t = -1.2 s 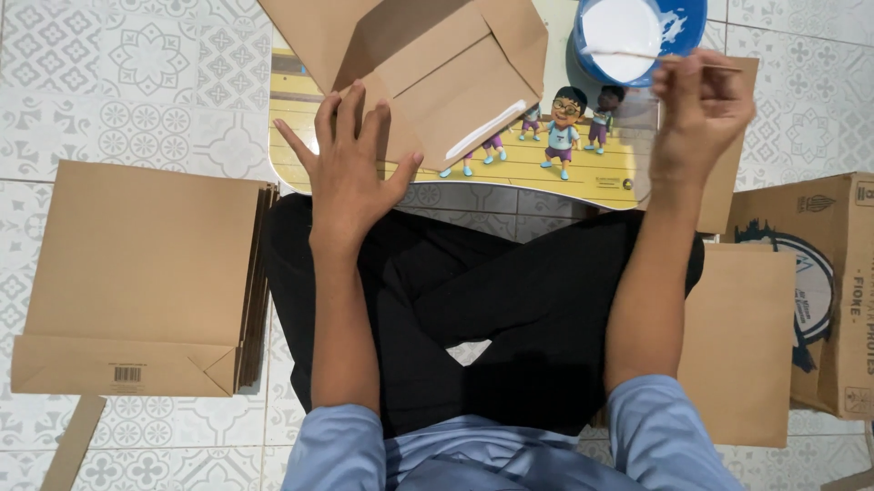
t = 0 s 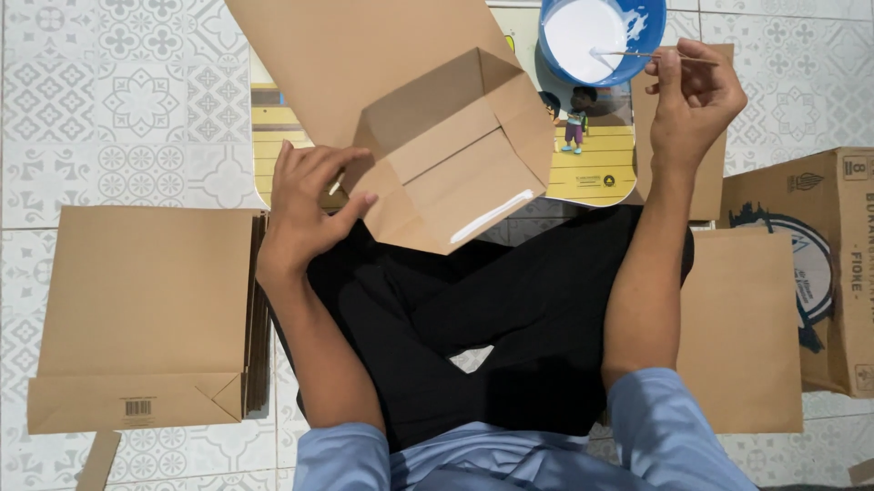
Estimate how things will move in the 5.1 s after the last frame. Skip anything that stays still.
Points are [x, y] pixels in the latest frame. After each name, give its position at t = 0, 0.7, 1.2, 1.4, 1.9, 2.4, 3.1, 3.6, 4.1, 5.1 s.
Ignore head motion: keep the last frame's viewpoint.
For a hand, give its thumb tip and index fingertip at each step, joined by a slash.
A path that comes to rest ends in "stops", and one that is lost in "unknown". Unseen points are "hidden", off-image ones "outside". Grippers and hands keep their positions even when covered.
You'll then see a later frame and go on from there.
brown paper bag with unfolded bottom flaps: [399, 93] [410, 101] [415, 104] [413, 107] stops
thin wooden glue stick: [653, 56] [674, 46] [666, 50] [672, 49] [528, 93] [438, 166] [440, 163] [445, 150] [443, 158] [444, 150]
left hand: [373, 199]/[366, 155] [412, 227]/[393, 145] [413, 238]/[397, 145] [414, 243]/[388, 136] [415, 243]/[361, 113] [411, 252]/[364, 115] [415, 249]/[369, 117] stops
right hand: [663, 51]/[678, 45] [696, 43]/[709, 41] [690, 45]/[702, 46] [694, 44]/[707, 46] [557, 87]/[571, 78] [450, 166]/[461, 155] [449, 164]/[457, 154] [454, 152]/[462, 142] [453, 159]/[464, 149] [450, 151]/[461, 142]

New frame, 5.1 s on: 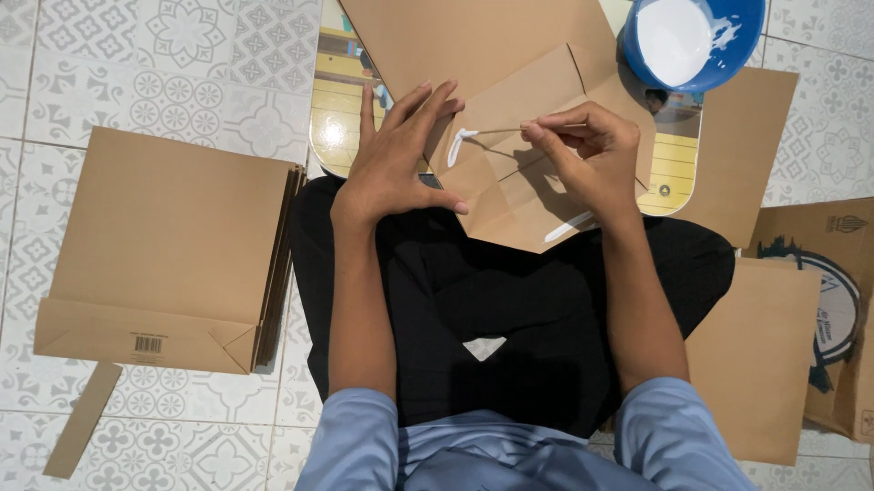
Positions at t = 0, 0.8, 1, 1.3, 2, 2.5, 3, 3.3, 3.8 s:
brown paper bag with unfolded bottom flaps: [493, 79] [496, 79] [497, 80] [496, 78] [486, 92] [476, 80] [456, 67] [456, 68] [463, 89]
thin wooden glue stick: [522, 130] [526, 125] [518, 142] [527, 121] [688, 81] [784, 77] [776, 79] [784, 79] [796, 72]
left hand: [468, 229]/[451, 84] [468, 228]/[452, 85] [467, 228]/[452, 84] [469, 230]/[452, 85] [430, 228]/[429, 105] [485, 155]/[514, 109] [469, 153]/[489, 110] [473, 160]/[487, 119] [487, 181]/[505, 140]
right hand: [528, 132]/[542, 124] [534, 130]/[547, 120] [526, 142]/[538, 134] [534, 123]/[549, 115] [721, 83]/[736, 83] [797, 78]/[814, 78] [777, 77]/[793, 75] [787, 78]/[808, 76] [808, 74]/[827, 76]

